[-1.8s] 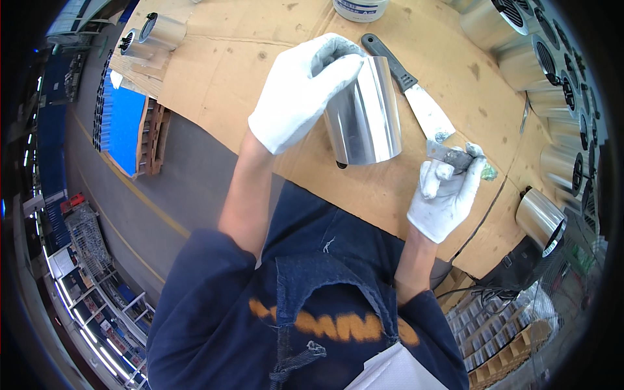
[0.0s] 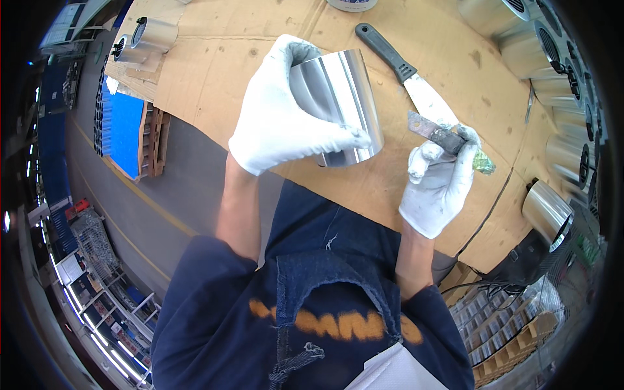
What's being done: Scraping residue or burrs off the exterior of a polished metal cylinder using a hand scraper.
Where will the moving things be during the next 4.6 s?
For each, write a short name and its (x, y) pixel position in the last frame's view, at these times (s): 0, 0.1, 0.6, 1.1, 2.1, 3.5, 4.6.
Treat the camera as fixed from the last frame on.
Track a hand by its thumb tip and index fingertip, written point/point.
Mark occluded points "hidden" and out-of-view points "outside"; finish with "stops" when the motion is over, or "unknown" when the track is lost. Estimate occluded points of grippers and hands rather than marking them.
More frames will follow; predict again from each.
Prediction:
scraper blade with green taped handle: (450, 141) (452, 142) (412, 140) (408, 138) (405, 136) (478, 163) (484, 161)
left hand: (356, 122)/(322, 67) (360, 124)/(321, 74) (332, 74)/(312, 75) (332, 79)/(317, 76) unknown
right hand: (476, 155)/(460, 126) (478, 155)/(461, 127) (439, 138)/(417, 120) (432, 133)/(411, 119) (431, 130)/(408, 117) (478, 167)/(486, 154) (495, 150)/(488, 150)

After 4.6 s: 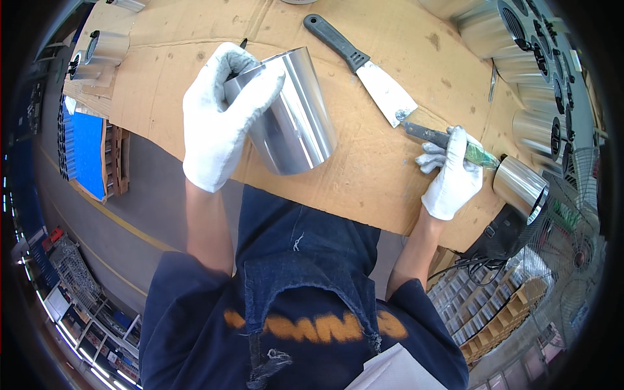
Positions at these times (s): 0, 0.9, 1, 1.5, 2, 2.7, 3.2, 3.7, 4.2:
scraper blade with green taped handle: (449, 143) (439, 141) (411, 141) (368, 124) (368, 127) (367, 131) (364, 130) stops
right hand: (459, 131)/(451, 131) (460, 136)/(447, 125) (431, 132)/(418, 119) (377, 113)/(372, 102) (377, 116)/(374, 104) (391, 139)/(383, 116) (385, 134)/(375, 113) (382, 132)/(372, 110) (385, 129)/(374, 108)

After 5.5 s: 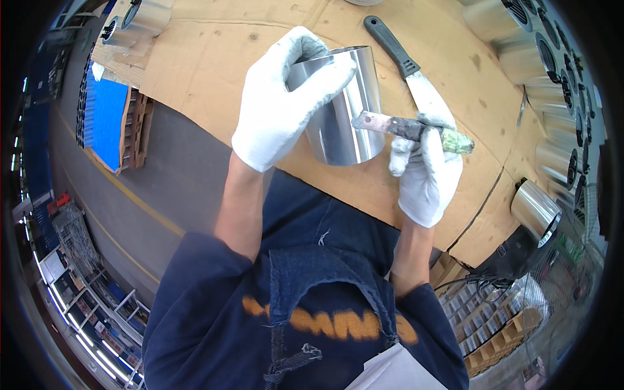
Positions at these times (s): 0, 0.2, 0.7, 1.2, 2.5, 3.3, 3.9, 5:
scraper blade with green taped handle: (413, 130) (420, 132) (422, 125) (420, 126) (422, 142) (414, 146) (415, 142) (413, 127)
left hand: (350, 69)/(329, 65) (352, 70)/(331, 67) (353, 75)/(332, 66) (350, 75)/(330, 67) (352, 72)/(331, 65) (363, 76)/(337, 69) (358, 77)/(337, 72) (353, 71)/(330, 67)
right hand: (433, 134)/(423, 114) (437, 134)/(429, 113) (438, 126)/(430, 100) (434, 127)/(424, 104) (440, 145)/(436, 126) (430, 151)/(429, 133) (431, 149)/(431, 131) (434, 115)/(416, 107)

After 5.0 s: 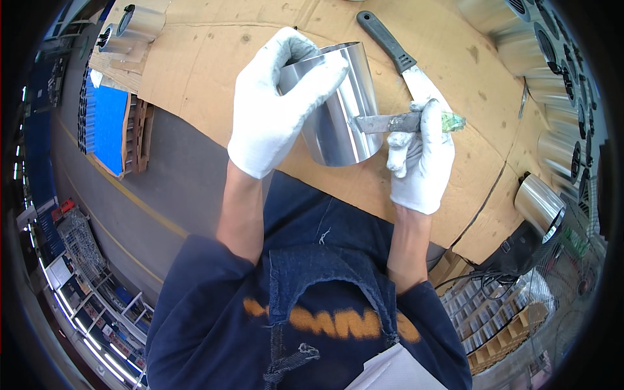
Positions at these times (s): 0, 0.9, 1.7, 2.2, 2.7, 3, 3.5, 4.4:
polished metal cylinder: (334, 105) (337, 106) (335, 105) (336, 103) (346, 103) (323, 104) (332, 86) (328, 87)
scraper blade with green taped handle: (409, 123) (411, 127) (413, 130) (446, 123) (493, 150) (493, 152) (496, 154) (455, 161)
left hand: (343, 69)/(319, 66) (341, 70)/(322, 66) (345, 67)/(321, 64) (281, 35)/(315, 53) (334, 81)/(334, 57) (320, 82)/(317, 52) (335, 51)/(327, 33) (325, 57)/(316, 37)
right hand: (431, 111)/(412, 102) (432, 112)/(419, 102) (435, 115)/(418, 108) (474, 116)/(451, 107) (516, 164)/(499, 137) (516, 162)/(499, 137) (517, 164)/(501, 142) (463, 199)/(470, 149)

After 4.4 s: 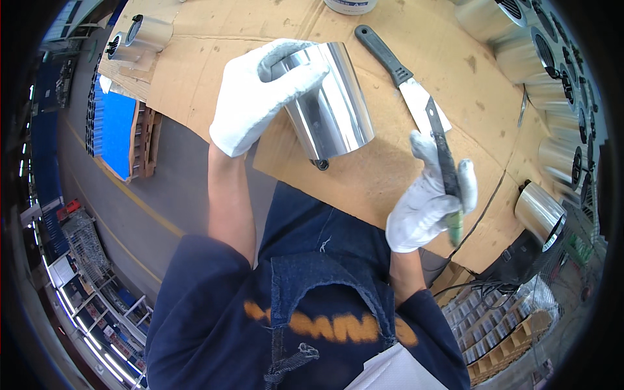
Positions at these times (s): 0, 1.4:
scraper blade with green taped handle: (447, 171) (473, 166)
right hand: (454, 208)/(461, 159) (470, 168)/(476, 153)

